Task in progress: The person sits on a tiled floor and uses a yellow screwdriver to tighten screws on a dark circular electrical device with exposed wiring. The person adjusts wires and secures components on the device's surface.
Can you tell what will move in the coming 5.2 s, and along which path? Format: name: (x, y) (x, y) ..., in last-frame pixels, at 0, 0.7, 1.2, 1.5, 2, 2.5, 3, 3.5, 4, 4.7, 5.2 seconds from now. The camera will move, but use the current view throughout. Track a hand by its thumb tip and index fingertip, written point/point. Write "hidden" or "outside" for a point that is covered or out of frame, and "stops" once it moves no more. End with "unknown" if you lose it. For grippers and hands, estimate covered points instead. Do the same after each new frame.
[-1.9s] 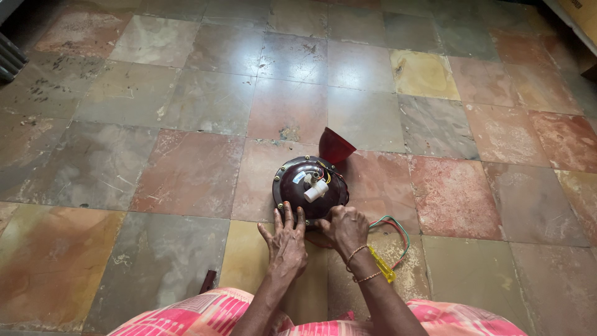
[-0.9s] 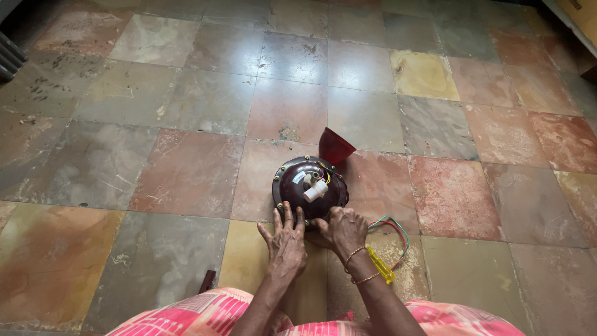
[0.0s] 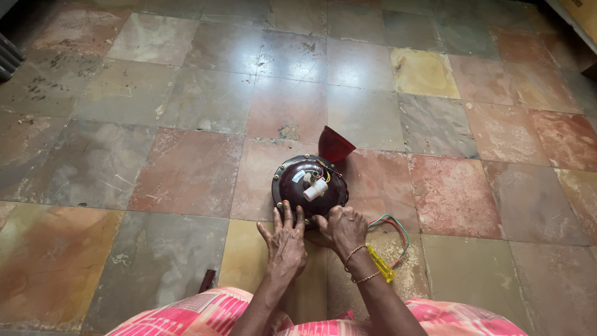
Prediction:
right hand: (317, 216)/(334, 220) (321, 218)/(326, 216) (320, 215)/(323, 215) (318, 217)/(326, 213) (316, 219)/(329, 218) (315, 218)/(327, 218) (317, 219)/(331, 218) (318, 221)/(332, 221) (318, 218)/(331, 221) (319, 220)/(327, 221) (303, 252)/(304, 249)

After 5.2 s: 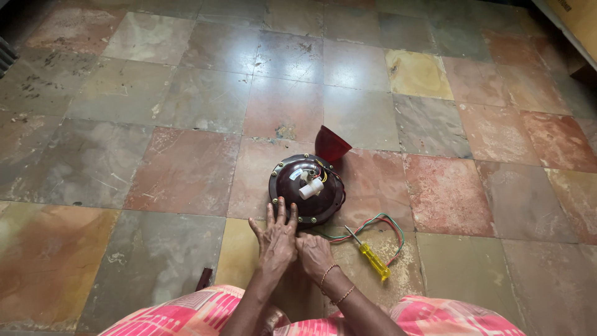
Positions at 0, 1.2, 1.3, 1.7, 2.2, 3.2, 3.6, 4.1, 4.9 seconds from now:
right hand: (299, 250)/(300, 247) (339, 204)/(338, 201) (339, 204)/(338, 202) (335, 205)/(336, 202) (336, 206)/(335, 201) (337, 206)/(339, 203) (332, 208)/(338, 206) (329, 212)/(345, 210) (333, 205)/(336, 204)

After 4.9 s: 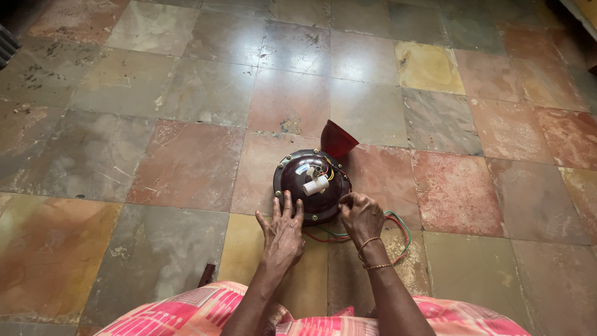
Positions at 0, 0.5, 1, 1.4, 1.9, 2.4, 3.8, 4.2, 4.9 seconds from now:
yellow screwdriver: hidden (372, 249) (383, 251) (379, 214) (365, 206) (360, 206) (349, 195) (352, 193) (350, 190)
left hand: (300, 243)/(297, 199) (301, 243)/(297, 199) (295, 256)/(297, 212) (294, 265)/(293, 213) (296, 273)/(301, 220) (296, 270)/(299, 220) stops
right hand: (341, 202)/(343, 200) (370, 225)/(373, 220) (377, 244)/(380, 243) (387, 226)/(385, 210) (369, 209)/(364, 196) (371, 208)/(357, 200) (353, 192)/(349, 180) (350, 193)/(356, 179) (359, 188)/(356, 175)

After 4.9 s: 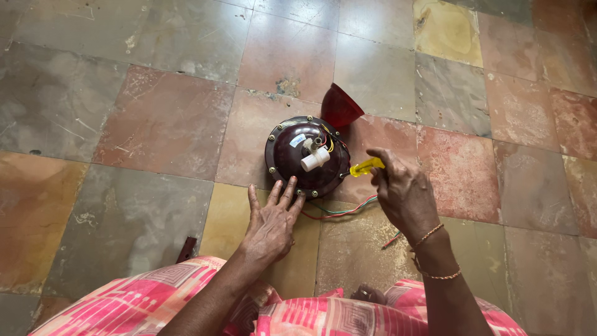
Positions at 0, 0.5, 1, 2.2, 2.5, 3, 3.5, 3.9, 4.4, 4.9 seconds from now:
right hand: (372, 167)/(370, 152) (372, 169)/(369, 148) (367, 169)/(370, 154) (375, 168)/(364, 150) (371, 164)/(377, 155) (370, 163)/(375, 147) (365, 161)/(385, 163) (374, 174)/(362, 153) (370, 165)/(366, 156) (368, 162)/(378, 163)

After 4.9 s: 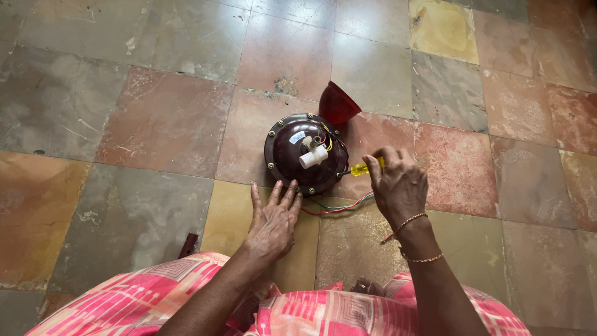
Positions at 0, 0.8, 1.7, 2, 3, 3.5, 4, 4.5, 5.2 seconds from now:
yellow screwdriver: (360, 168) (357, 168) (360, 164) (357, 164) (364, 162) (358, 172) (353, 174) (352, 176) (349, 178)
small metal screw: (311, 190) (311, 190) (311, 190) (311, 190) (311, 190) (328, 186) stops
small metal screw: (339, 175) (339, 175) (340, 170) (341, 173) (342, 176) (343, 160) stops
left hand: (289, 238)/(297, 192) (290, 238)/(297, 193) (291, 239)/(300, 194) (288, 238)/(301, 196) (288, 240)/(302, 197) (302, 251)/(308, 200) (302, 251)/(308, 202) (300, 249)/(309, 203) (299, 247)/(310, 201)
right hand: (367, 159)/(377, 160) (363, 161)/(365, 155) (371, 170)/(365, 152) (365, 160)/(363, 150) (370, 153)/(378, 151) (363, 161)/(376, 160) (356, 172)/(360, 161) (355, 174)/(356, 165) (348, 182)/(347, 168)

